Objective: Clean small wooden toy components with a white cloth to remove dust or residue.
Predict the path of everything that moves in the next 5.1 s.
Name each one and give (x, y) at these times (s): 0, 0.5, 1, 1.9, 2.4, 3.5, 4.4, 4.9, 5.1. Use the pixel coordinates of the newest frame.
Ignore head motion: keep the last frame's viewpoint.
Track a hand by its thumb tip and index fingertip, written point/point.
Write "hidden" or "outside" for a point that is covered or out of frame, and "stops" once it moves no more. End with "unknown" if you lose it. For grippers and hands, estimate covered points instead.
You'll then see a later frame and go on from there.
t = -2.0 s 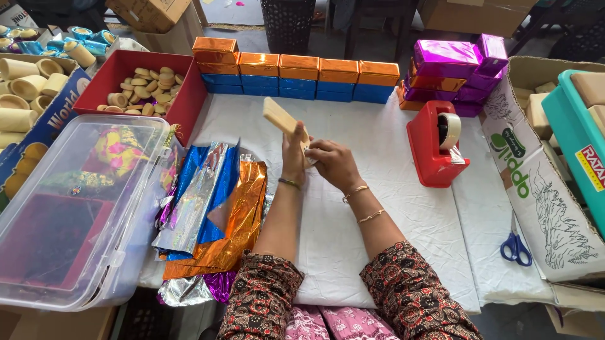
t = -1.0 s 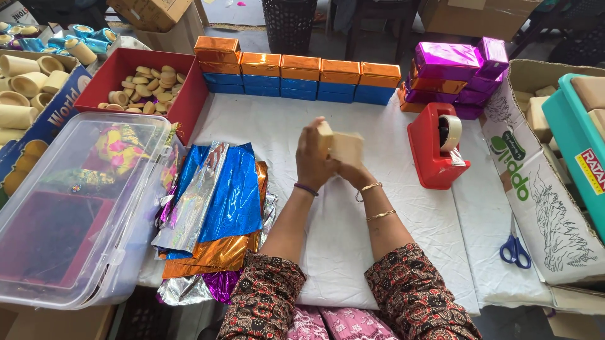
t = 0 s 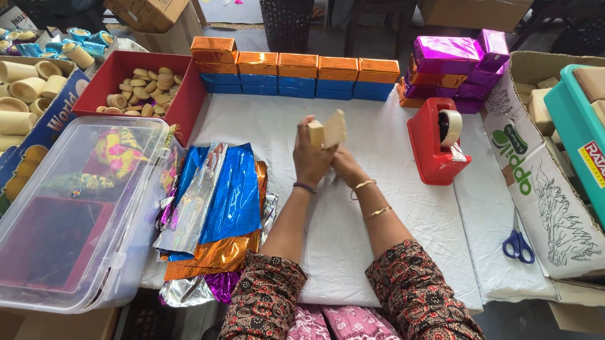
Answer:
wooden box with swivel lid and two round wells: (325, 133) (313, 130) (321, 133) (327, 134) (324, 132) (303, 140) (313, 151) (329, 151) (329, 151)
small white cloth: (324, 156) (331, 153) (339, 149) hidden hidden (341, 140) (346, 152) (351, 147) (356, 146)
left hand: (336, 138)/(308, 118) (326, 131)/(305, 122) (332, 135)/(323, 134) (344, 140)/(321, 129) (341, 138)/(325, 128) (302, 128)/(309, 129) (303, 111)/(300, 103) (179, 93)/(168, 90) (162, 78)/(147, 83)
right hand: (323, 155)/(317, 153) (320, 158)/(314, 153) (330, 144)/(328, 136) (335, 142)/(330, 137) (333, 144)/(327, 139) (332, 140)/(330, 132) (332, 160)/(329, 140) (333, 149)/(336, 145) (339, 147)/(340, 143)

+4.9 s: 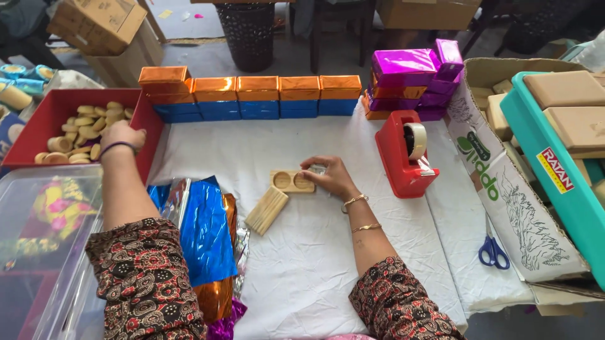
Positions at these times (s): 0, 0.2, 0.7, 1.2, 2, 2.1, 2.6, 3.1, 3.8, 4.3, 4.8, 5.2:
small white cloth: (318, 169) (323, 168) (321, 167) (321, 169) (317, 146) (314, 151) (324, 145) (320, 149) (324, 148) (321, 150) (330, 143) (328, 146)
small round wooden toy piece: hidden hidden hidden (175, 81) (306, 145) (302, 146) (316, 146) (308, 141) (313, 142) (310, 144) (323, 146) (319, 145)
left hand: (136, 124)/(124, 121) (116, 110)/(100, 116) (130, 130)/(115, 124) (179, 83)/(184, 78) (306, 144)/(304, 149) (304, 144)/(305, 149) (319, 149)/(313, 139) (311, 142)/(307, 136) (315, 145)/(312, 138) (311, 144)/(310, 140) (322, 148)/(319, 144) (318, 146)/(317, 142)
right hand: (300, 173)/(303, 167) (306, 170)/(307, 165) (304, 168)/(306, 164) (307, 170)/(307, 165) (318, 149)/(313, 143) (317, 149)/(310, 145) (321, 148)/(318, 138) (318, 149)/(315, 141) (321, 149)/(318, 140) (317, 149)/(315, 142) (325, 145)/(321, 140) (323, 147)/(319, 141)

